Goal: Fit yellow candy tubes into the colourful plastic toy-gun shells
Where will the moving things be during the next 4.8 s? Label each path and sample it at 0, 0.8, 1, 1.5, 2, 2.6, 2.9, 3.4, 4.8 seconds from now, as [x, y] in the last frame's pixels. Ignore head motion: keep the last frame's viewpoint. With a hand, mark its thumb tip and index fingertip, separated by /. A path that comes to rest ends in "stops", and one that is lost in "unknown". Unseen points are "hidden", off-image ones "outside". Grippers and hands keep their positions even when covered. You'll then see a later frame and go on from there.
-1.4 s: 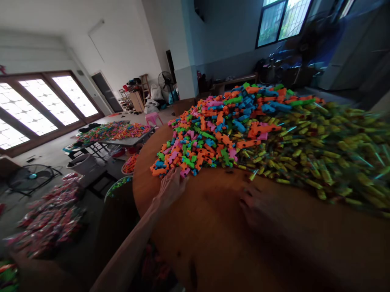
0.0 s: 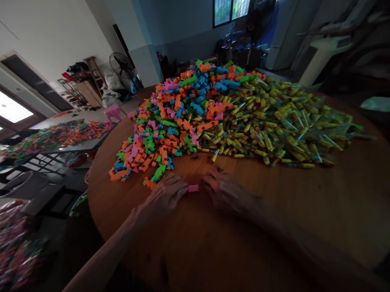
pink toy-gun shell: [191, 188] [193, 185] [194, 184] [195, 186] [195, 186] [141, 233] [79, 253] hidden hidden
green toy-gun shell: [159, 173] [159, 173] [159, 173] [159, 173] [159, 173] [159, 173] [159, 173] [159, 173] [195, 185]
yellow candy tube: [203, 187] [203, 184] [203, 183] [204, 185] [204, 186] [157, 220] [92, 225] hidden hidden
left hand: [186, 189]/[190, 187] [192, 188]/[193, 188] [191, 187]/[193, 189] [190, 188]/[193, 188] [189, 189]/[192, 189] [139, 237]/[144, 229] [87, 242]/[78, 237] [163, 177]/[158, 168] [192, 188]/[196, 187]
right hand: [208, 186]/[205, 186] [207, 188]/[202, 186] [207, 189]/[204, 190] [211, 195]/[203, 193] [208, 193]/[200, 189] [214, 162]/[212, 157] [215, 175]/[214, 172] [216, 192]/[202, 183] [217, 190]/[209, 187]

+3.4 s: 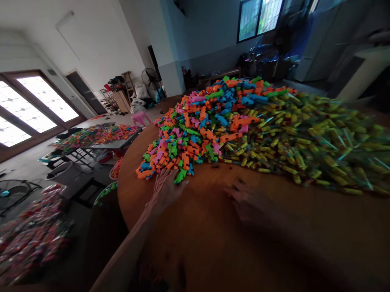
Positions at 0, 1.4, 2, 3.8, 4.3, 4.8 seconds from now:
green toy-gun shell: [180, 176] [215, 193] [215, 191] [185, 223] hidden hidden
orange toy-gun shell: [174, 186] [174, 186] [174, 186] [174, 186] [174, 186] [183, 189]
yellow candy tube: hidden [227, 192] [225, 190] [202, 217] hidden hidden
left hand: [184, 181]/[180, 172] [213, 195]/[217, 195] [212, 194]/[217, 193] [181, 229]/[185, 226] [139, 214]/[134, 199] [177, 193]/[183, 186]
right hand: [237, 203]/[223, 192] [239, 201]/[230, 197] [239, 203]/[226, 195] [225, 200]/[225, 199] [222, 168]/[222, 163] [222, 157]/[221, 159]

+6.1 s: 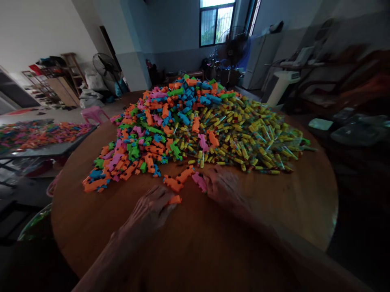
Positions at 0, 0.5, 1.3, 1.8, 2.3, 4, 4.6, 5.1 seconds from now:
orange toy-gun shell: [174, 200] [180, 199] [183, 203] [183, 203] [184, 203] [186, 205] [102, 242] hidden
pink toy-gun shell: [199, 182] [200, 180] [200, 180] [200, 180] [200, 180] [200, 180] [197, 178] [199, 191]
yellow candy tube: hidden hidden [194, 202] [193, 203] [193, 202] hidden [125, 221] hidden
left hand: [174, 203]/[176, 201] [180, 202]/[182, 198] [180, 207]/[185, 205] [180, 207]/[185, 205] [181, 206]/[187, 202] [180, 210]/[182, 203] [110, 245]/[116, 234] unknown
right hand: [208, 178]/[208, 179] [224, 179]/[221, 177] [205, 210]/[197, 207] [202, 213]/[190, 207] [203, 212]/[193, 208] [194, 205]/[189, 206] [203, 189]/[202, 180] [208, 199]/[206, 199]

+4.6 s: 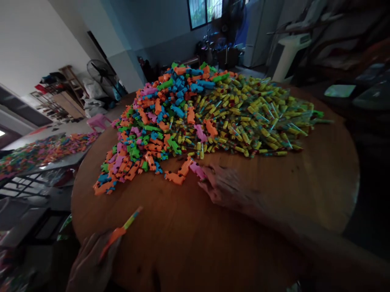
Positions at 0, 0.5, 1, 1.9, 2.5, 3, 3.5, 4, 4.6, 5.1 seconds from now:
pink toy-gun shell: [197, 170] [200, 183] [188, 188] [183, 190] [184, 190] [185, 189] [186, 189] [185, 191] stops
yellow candy tube: hidden hidden hidden [208, 169] [200, 188] [194, 186] hidden hidden hidden hidden
right hand: [203, 180]/[202, 171] [208, 190]/[208, 190] [203, 212]/[200, 208] [208, 171]/[204, 172] [210, 194]/[206, 194] [206, 193]/[195, 188] [205, 195]/[194, 190] [204, 201]/[194, 195] [200, 198]/[198, 198] [203, 204]/[197, 200]

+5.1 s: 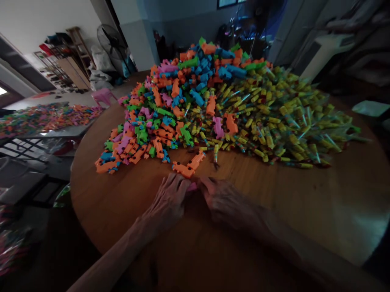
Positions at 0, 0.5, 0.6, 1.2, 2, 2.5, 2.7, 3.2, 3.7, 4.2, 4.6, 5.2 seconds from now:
pink toy-gun shell: [192, 187] [190, 187] [190, 186] [191, 187] [169, 199] [174, 203] [180, 200] [190, 195] [191, 194] [194, 195] [193, 199] [198, 204]
yellow candy tube: hidden hidden hidden hidden [187, 192] [190, 194] [193, 196] [201, 192] [203, 194] [205, 196] [205, 205] [208, 206]
left hand: [186, 190]/[191, 189] [188, 191]/[190, 187] [188, 191]/[190, 187] [186, 191]/[190, 189] [168, 204]/[169, 205] [173, 204]/[168, 218] [180, 204]/[180, 206] [187, 199]/[191, 198] [187, 199]/[193, 195] [186, 197]/[197, 193] [191, 204]/[195, 196] [196, 207]/[197, 206]
right hand: [210, 202]/[203, 196] [209, 194]/[198, 185] [209, 195]/[197, 186] [205, 194]/[196, 188] [213, 179]/[208, 179] [207, 194]/[197, 189] [204, 200]/[200, 197] [211, 201]/[200, 194] [212, 205]/[199, 196] [213, 208]/[201, 200] [205, 209]/[198, 213] [210, 211]/[210, 216]

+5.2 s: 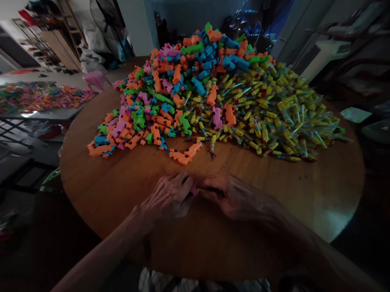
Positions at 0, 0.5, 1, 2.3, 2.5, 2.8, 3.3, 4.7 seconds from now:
orange toy-gun shell: [179, 157] [179, 157] [179, 157] [179, 157] [179, 157] [181, 160] [187, 167] [187, 167]
yellow candy tube: [202, 191] [199, 194] [199, 200] hidden hidden hidden hidden hidden
yellow candy tube: [213, 144] [213, 144] [213, 144] [211, 138] [210, 145] [208, 163] [200, 168] hidden
right hand: [205, 195]/[204, 200] [214, 204]/[203, 197] [212, 212]/[202, 206] [209, 150]/[206, 148] [215, 153]/[211, 154] [219, 172]/[206, 161] [214, 180]/[205, 173] [203, 179]/[196, 176]

